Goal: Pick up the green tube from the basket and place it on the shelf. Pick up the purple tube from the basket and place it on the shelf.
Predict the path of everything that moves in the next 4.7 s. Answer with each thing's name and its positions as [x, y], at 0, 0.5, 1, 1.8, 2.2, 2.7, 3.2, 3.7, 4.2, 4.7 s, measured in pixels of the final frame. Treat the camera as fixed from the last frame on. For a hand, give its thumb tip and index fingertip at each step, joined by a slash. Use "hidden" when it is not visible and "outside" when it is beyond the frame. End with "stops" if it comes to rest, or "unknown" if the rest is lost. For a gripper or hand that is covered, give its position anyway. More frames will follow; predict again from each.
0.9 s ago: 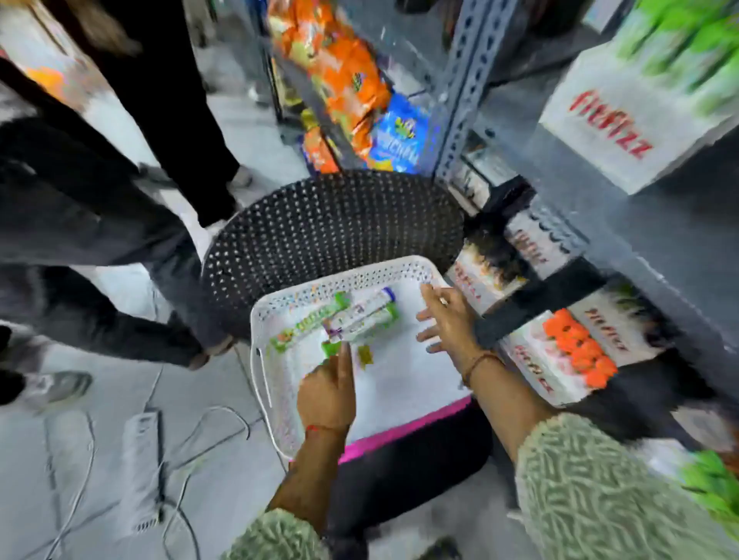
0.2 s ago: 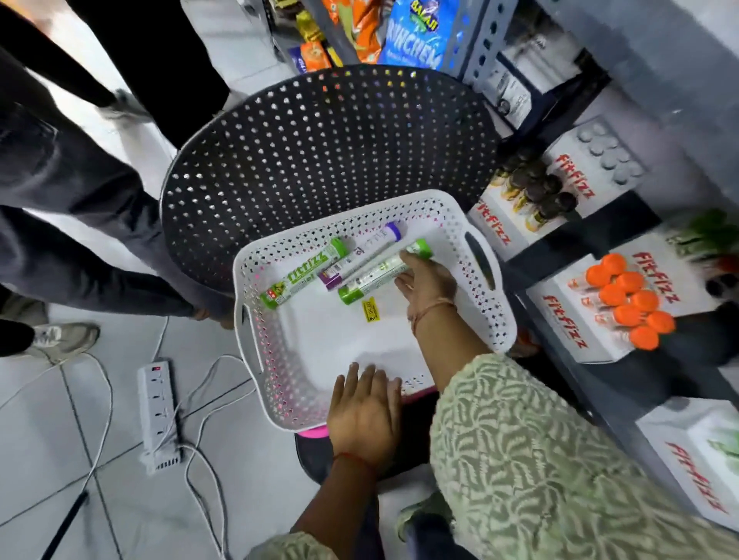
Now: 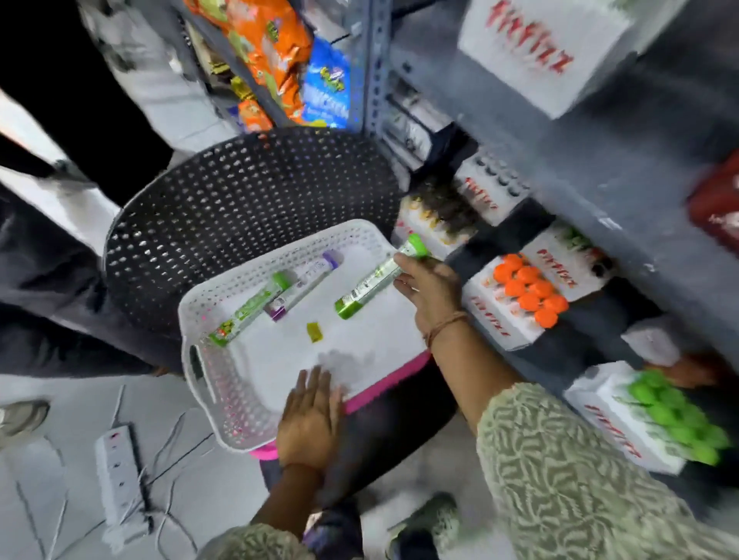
green fitfizz tube: [380, 277] outside hidden outside hidden hidden hidden hidden hidden hidden
purple fitfizz tube: [303, 285] [303, 285] [303, 285] [303, 285] [303, 285] [303, 285] [298, 287] [537, 271] hidden outside
left hand: [338, 379]/[327, 391] outside outside outside outside [360, 371]/[337, 359] [314, 381]/[305, 368] [451, 336]/[425, 316] outside outside
right hand: [394, 260]/[404, 258] outside outside outside outside [426, 287]/[416, 280] [307, 260]/[314, 273] [549, 236]/[556, 221] unknown

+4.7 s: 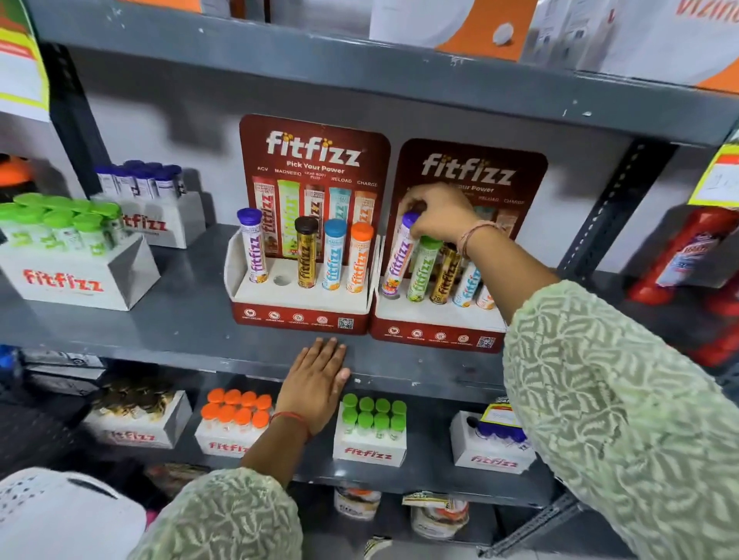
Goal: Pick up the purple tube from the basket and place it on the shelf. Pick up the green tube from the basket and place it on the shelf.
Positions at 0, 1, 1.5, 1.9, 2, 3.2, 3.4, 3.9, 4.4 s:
green fitfizz tube: outside outside outside outside outside [325, 267] [301, 262] [264, 238] [269, 245]
left hand: [344, 363]/[342, 336] [261, 383]/[246, 361] outside unknown
right hand: [412, 236]/[395, 218] [323, 259]/[320, 250] outside outside outside [312, 207]/[353, 228] [297, 216]/[324, 217] [269, 217]/[272, 196] [265, 232]/[284, 212]

